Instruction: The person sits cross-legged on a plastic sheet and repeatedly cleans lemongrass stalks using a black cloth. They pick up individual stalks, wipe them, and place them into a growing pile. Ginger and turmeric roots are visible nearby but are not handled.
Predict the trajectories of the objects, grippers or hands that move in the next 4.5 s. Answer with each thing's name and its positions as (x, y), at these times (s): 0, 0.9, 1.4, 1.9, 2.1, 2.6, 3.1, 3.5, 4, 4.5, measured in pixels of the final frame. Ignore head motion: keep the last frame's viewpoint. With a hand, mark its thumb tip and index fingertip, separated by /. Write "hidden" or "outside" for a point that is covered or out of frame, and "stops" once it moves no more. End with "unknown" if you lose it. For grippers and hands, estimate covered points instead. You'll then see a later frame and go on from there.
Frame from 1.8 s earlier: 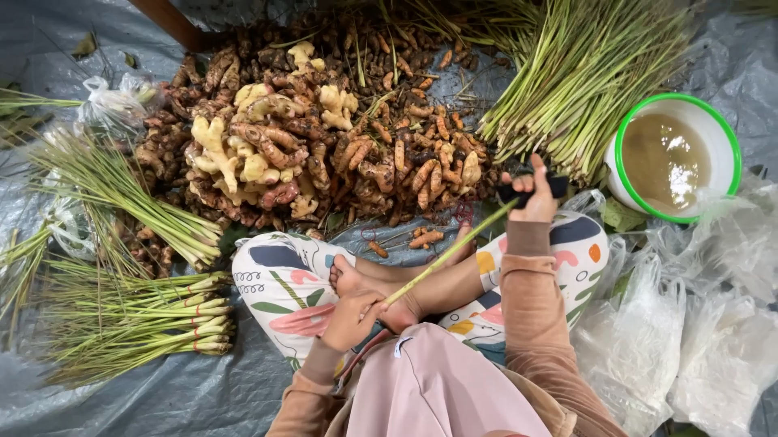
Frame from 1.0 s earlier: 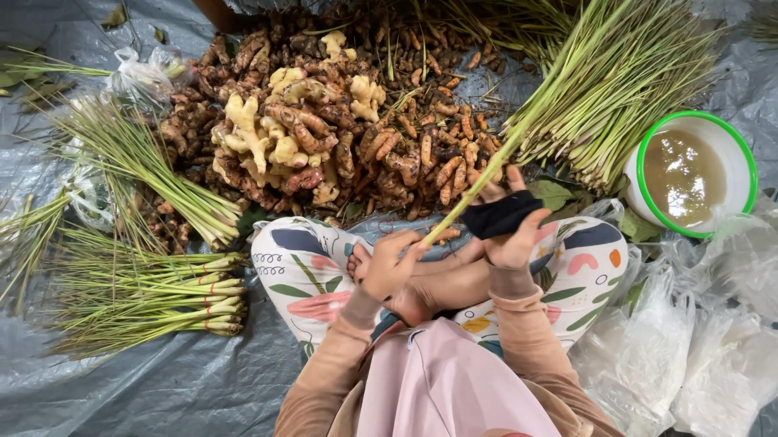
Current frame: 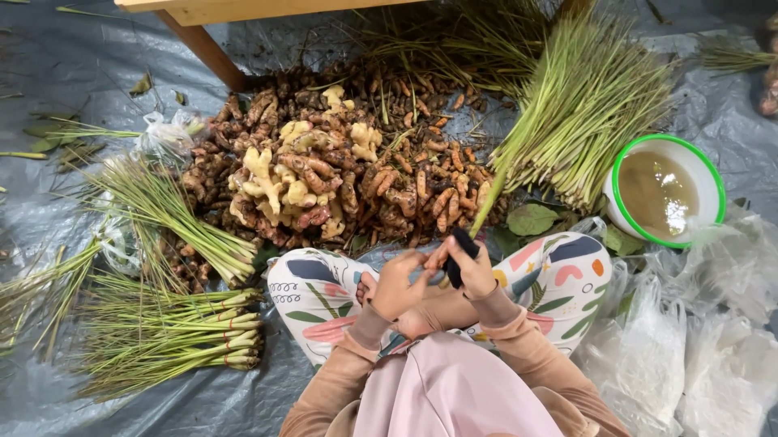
black cloth: (459, 252) (423, 272) (463, 239) (422, 253) (416, 263) (425, 271) (428, 256) (409, 286) (419, 263) (405, 268)
lemongrass stalk: (503, 176) (333, 163) (390, 131) (391, 141) (375, 152) (353, 154) (372, 155) (333, 181) (339, 166) (177, 211)
left hand: (434, 270)/(431, 263) (392, 220)/(398, 241) (409, 178)/(425, 191) (418, 210)/(436, 210) (410, 207)/(427, 209) (398, 206)/(418, 209) (414, 219)/(431, 212) (377, 222)/(397, 212) (399, 242)/(413, 242) (258, 233)/(265, 237)
right hand: (446, 238)/(438, 261) (404, 283)/(414, 285) (472, 218)/(449, 233) (403, 246)/(406, 259) (401, 264)/(409, 279) (410, 279)/(421, 286) (402, 259)/(402, 246) (378, 292)/(403, 316) (404, 270)/(413, 279) (389, 269)/(401, 280)

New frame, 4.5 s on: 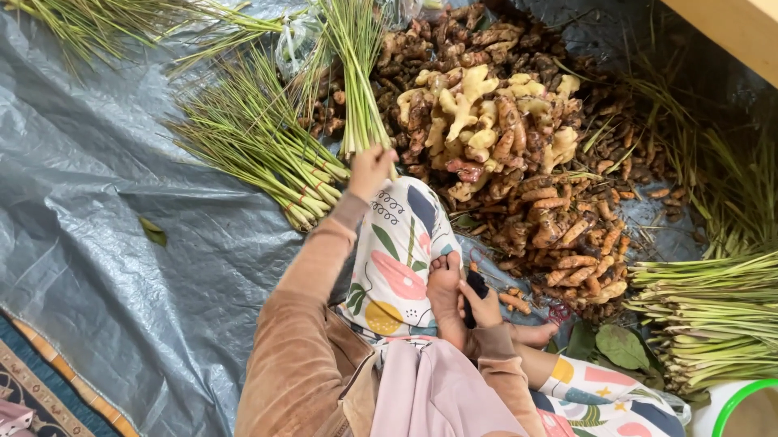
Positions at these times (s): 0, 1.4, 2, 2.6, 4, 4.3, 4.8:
black cloth: (474, 291) (651, 299) (709, 344) (721, 352) (604, 308) (591, 313) (650, 342)
lemongrass stalk: hidden hidden hidden hidden (721, 279) (697, 296) (706, 364)
left hand: (398, 155)/(398, 163) (533, 319)/(535, 319) (529, 343)/(523, 342) (529, 347)/(525, 346) (566, 321)/(570, 332) (550, 312)/(550, 322) (552, 324)/(550, 325)
right hand: (460, 280)/(460, 297) (631, 290)/(630, 304) (694, 339)/(697, 350) (703, 340)/(695, 344) (606, 287)/(616, 265) (593, 284)/(585, 274) (690, 337)/(662, 319)

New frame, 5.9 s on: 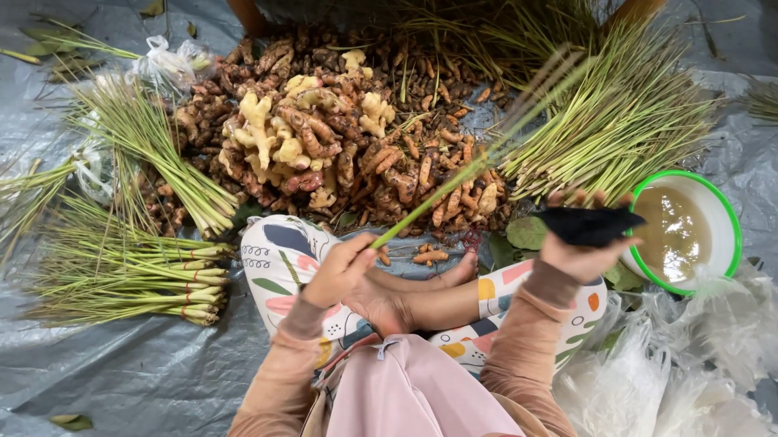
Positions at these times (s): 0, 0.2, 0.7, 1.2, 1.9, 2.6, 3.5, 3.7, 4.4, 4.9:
black cloth: (588, 225) (484, 227) (481, 221) (535, 224) (596, 235) (457, 233) (554, 229) (572, 232) (472, 238) (489, 238)
lemongrass stalk: (474, 169) (521, 177) (532, 188) (517, 232) (481, 224) (519, 199) (512, 243) (503, 248) (528, 203) (536, 207)
left hand: (376, 250)/(387, 253) (431, 248)/(441, 251) (431, 261)/(429, 265) (402, 275)/(404, 276) (368, 267)/(373, 271) (430, 264)/(427, 265) (388, 281)/(386, 284) (377, 278)/(377, 281) (434, 262)/(439, 257) (432, 270)/(426, 278)
right hand: (642, 237)/(626, 194) (534, 219)/(504, 170) (491, 199)/(473, 207) (556, 209)/(536, 204) (643, 242)/(628, 219) (455, 220)/(442, 217) (576, 215)/(564, 208) (599, 220)/(588, 213) (476, 222)/(456, 233) (490, 219)/(478, 236)

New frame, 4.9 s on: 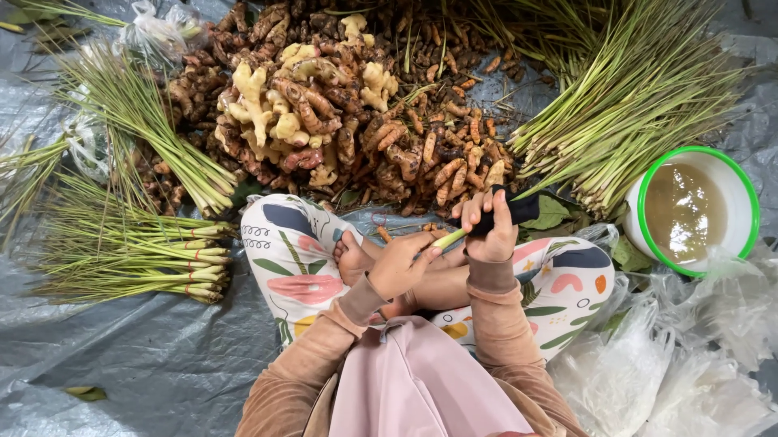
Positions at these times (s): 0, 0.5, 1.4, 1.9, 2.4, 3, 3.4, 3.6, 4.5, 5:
black cloth: (501, 212) (459, 223) (429, 227) (438, 224) (428, 229) (437, 220) (421, 231) stops
lemongrass stalk: (553, 180) (544, 167) (292, 129) (392, 140) (312, 118) (375, 122) (336, 116) (324, 128) (365, 137) (344, 138)
left hand: (440, 246)/(434, 255) (425, 232)/(429, 233) (357, 173)/(365, 175) (431, 203)/(432, 199) (381, 179)/(389, 180) (427, 203)/(426, 203) (402, 194)/(408, 196) (390, 190)/(397, 190) (392, 191)/(403, 195) (371, 180)/(382, 186)
right hand: (502, 193)/(489, 211) (448, 206)/(435, 220) (408, 240)/(414, 252) (426, 216)/(427, 177) (411, 229)/(421, 245) (423, 222)/(421, 207) (402, 239)/(414, 246) (406, 245)/(417, 247) (404, 243)/(406, 257) (406, 244)/(422, 244)

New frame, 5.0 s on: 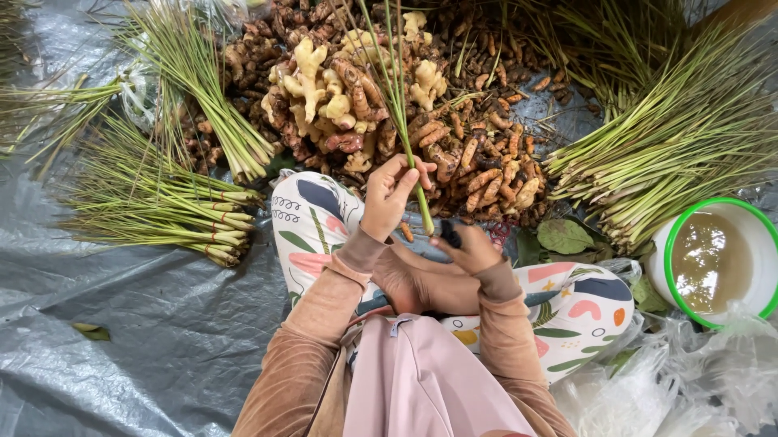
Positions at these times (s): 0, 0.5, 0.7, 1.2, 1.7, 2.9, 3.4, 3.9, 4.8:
black cloth: (449, 233) (473, 221) (492, 220) (567, 225) (620, 269) (644, 255) (684, 238) (675, 209) (660, 223)
lemongrass stalk: (399, 121) (512, 127) (561, 158) (524, 230) (213, 99) hidden hidden hidden hidden
left hand: (417, 167)/(427, 175) (456, 199)/(465, 176) (464, 230)/(468, 224) (429, 257)/(418, 270) (260, 158)/(258, 156) (332, 134)/(336, 138) (463, 215)/(459, 220) (459, 237)/(456, 240) (462, 241)/(460, 242)
right hand: (430, 240)/(445, 244) (448, 215)/(446, 227) (494, 202)/(478, 209) (582, 201)/(570, 190) (374, 227)/(372, 231) (667, 236)/(663, 236) (710, 223)/(703, 224) (664, 208)/(660, 213) (653, 207)/(648, 217)

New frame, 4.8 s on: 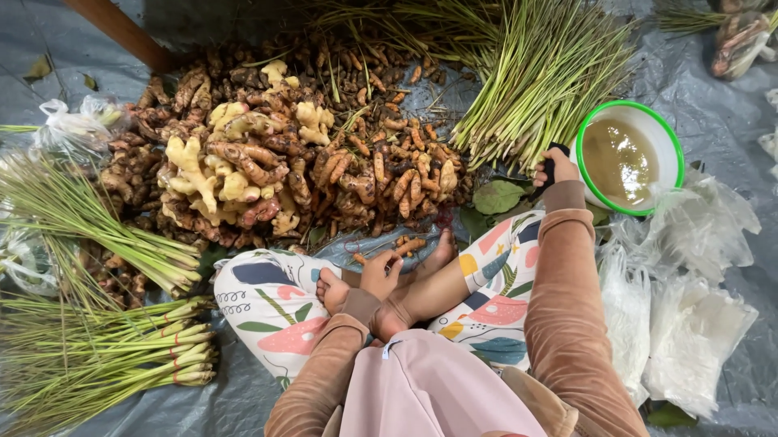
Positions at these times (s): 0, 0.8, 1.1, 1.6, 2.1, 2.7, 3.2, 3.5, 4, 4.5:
black cloth: (553, 163) (408, 247) (432, 217) (402, 222) (432, 213) (432, 212) (452, 183) (489, 155) (577, 150) (401, 211)
lemongrass stalk: hidden (484, 167) (436, 140) (466, 156) (476, 169) (459, 193) (463, 178) (458, 189) (347, 206) (458, 126)
left hand: (402, 260)/(401, 261) (383, 244)/(396, 242) (380, 241)/(394, 238) (389, 247)/(400, 239) (389, 262)/(404, 266) (393, 263)/(401, 267) (381, 258)/(386, 268) (347, 277)/(349, 289) (291, 281)/(296, 292) (373, 220)/(385, 221)
right hand: (541, 153)/(542, 162) (395, 245)/(407, 240) (455, 224)/(440, 197) (395, 215)/(397, 215) (433, 196)/(413, 210) (435, 197)/(414, 207) (464, 165)/(437, 175) (504, 138)/(474, 145) (614, 151)/(579, 134) (405, 212)/(411, 207)

